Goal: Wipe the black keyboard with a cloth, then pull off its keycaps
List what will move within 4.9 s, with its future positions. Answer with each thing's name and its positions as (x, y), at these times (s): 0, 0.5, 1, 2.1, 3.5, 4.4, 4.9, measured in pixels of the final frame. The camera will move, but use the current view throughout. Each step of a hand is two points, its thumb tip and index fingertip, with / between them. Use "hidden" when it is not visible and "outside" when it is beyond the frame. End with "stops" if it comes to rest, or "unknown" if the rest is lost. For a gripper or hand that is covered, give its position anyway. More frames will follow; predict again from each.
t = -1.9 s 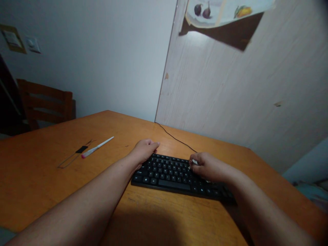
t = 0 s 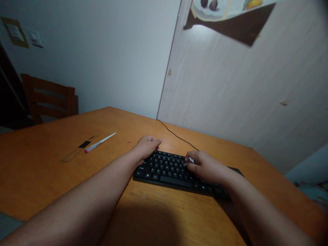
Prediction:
black keyboard: (184, 174) (184, 175) (185, 174) (208, 183) (207, 183) (207, 186) (207, 186)
left hand: (163, 140)/(157, 146) (163, 140)/(158, 146) (163, 140)/(158, 146) (171, 207)/(174, 155) (169, 204)/(171, 168) (171, 206)/(170, 169) (171, 206)/(171, 168)
right hand: (190, 166)/(189, 167) (189, 171)/(187, 173) (190, 169)/(189, 171) (197, 164)/(195, 165) (196, 168)/(195, 167) (195, 172)/(193, 173) (197, 173)/(194, 174)

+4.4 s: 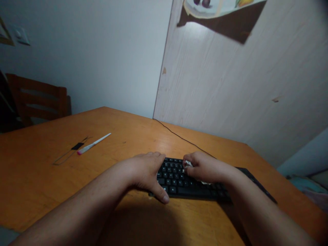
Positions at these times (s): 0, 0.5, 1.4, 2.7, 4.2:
small white cloth: (188, 164) (189, 163) (187, 173) (185, 162) (185, 152)
left hand: (167, 204)/(166, 168) (167, 204)/(167, 167) (167, 203)/(167, 167) (167, 203)/(166, 167) (175, 181)/(169, 158)
right hand: (190, 170)/(189, 171) (192, 171)/(190, 172) (195, 182)/(189, 181) (187, 168)/(184, 167) (182, 154)/(181, 155)

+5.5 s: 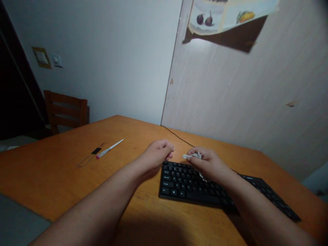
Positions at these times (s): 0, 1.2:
small white cloth: (195, 156) (186, 157)
left hand: (175, 148)/(173, 154) (167, 162)/(166, 163)
right hand: (187, 157)/(188, 160) (181, 166)/(183, 165)

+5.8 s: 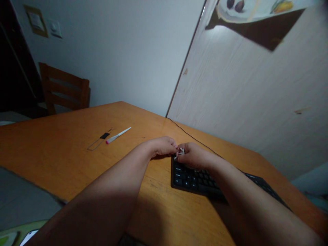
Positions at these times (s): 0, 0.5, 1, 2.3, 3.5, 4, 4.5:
small white cloth: (181, 152) (186, 152) (187, 153) (195, 158) stops
right hand: (179, 161)/(179, 160) (183, 161)/(183, 159) (184, 160)/(186, 159) (193, 164)/(192, 163) (196, 165)/(194, 164) (196, 167)/(194, 166) (195, 165)/(193, 164)

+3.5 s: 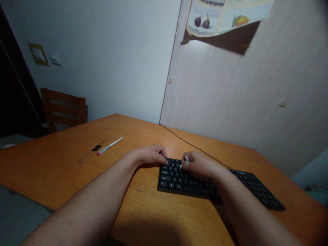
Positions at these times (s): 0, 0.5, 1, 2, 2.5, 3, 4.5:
small white cloth: (186, 160) (184, 160) (184, 159) (176, 162) (178, 161) (177, 166) (185, 165)
right hand: (186, 168)/(184, 167) (185, 170)/(183, 169) (183, 168)/(182, 167) (175, 168)/(175, 168) (176, 167)/(176, 167) (178, 174)/(175, 173) (188, 174)/(186, 173)

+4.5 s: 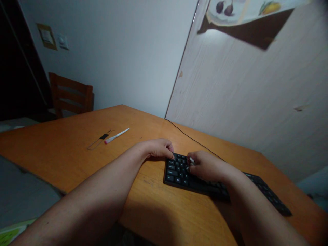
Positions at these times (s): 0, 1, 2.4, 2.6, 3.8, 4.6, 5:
small white cloth: (192, 161) (189, 163) (182, 170) (188, 169) (179, 168) (177, 168) (178, 165)
right hand: (194, 171)/(191, 169) (190, 175)/(188, 173) (186, 179)/(183, 178) (190, 179)/(186, 179) (179, 178)/(177, 177) (178, 176)/(176, 176) (179, 174)/(176, 172)

